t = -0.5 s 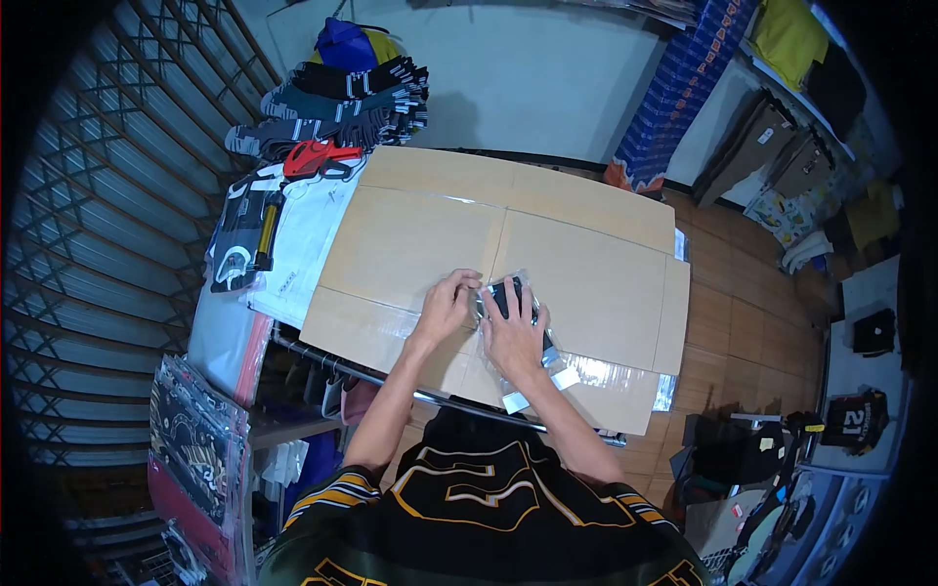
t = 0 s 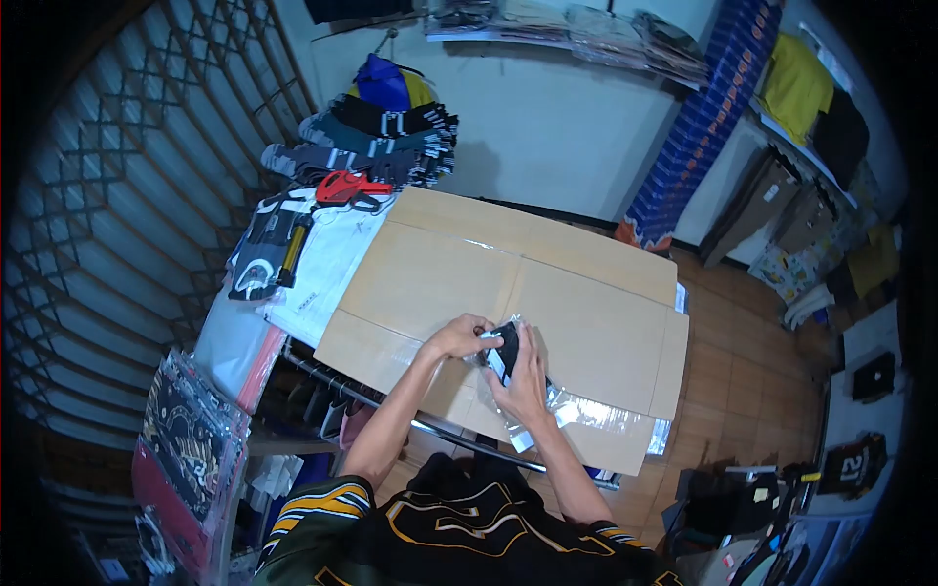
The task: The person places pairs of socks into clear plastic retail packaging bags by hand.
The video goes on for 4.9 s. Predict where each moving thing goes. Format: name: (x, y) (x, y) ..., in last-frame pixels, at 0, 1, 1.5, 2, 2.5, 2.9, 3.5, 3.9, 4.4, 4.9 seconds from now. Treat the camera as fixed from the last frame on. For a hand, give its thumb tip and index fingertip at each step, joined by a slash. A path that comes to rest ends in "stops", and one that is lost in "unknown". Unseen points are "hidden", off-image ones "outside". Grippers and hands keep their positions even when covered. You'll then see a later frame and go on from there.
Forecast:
black and white socks in clear plastic bag: (513, 374) (319, 572) outside outside outside (141, 562) (140, 541) (141, 539) (140, 546) (138, 550)
left hand: (498, 343)/(493, 341) outside/(324, 582) outside outside outside/(196, 583) (151, 583)/(147, 579) (151, 563)/(149, 559) (151, 564)/(149, 560) (152, 572)/(149, 566) outside/(176, 585)
right hand: (490, 372)/(525, 326) (314, 541)/(307, 522) outside outside (185, 581)/(178, 571) (144, 544)/(139, 528) (133, 515)/(130, 489) (137, 509)/(127, 479) (135, 514)/(125, 486) (136, 522)/(129, 500)

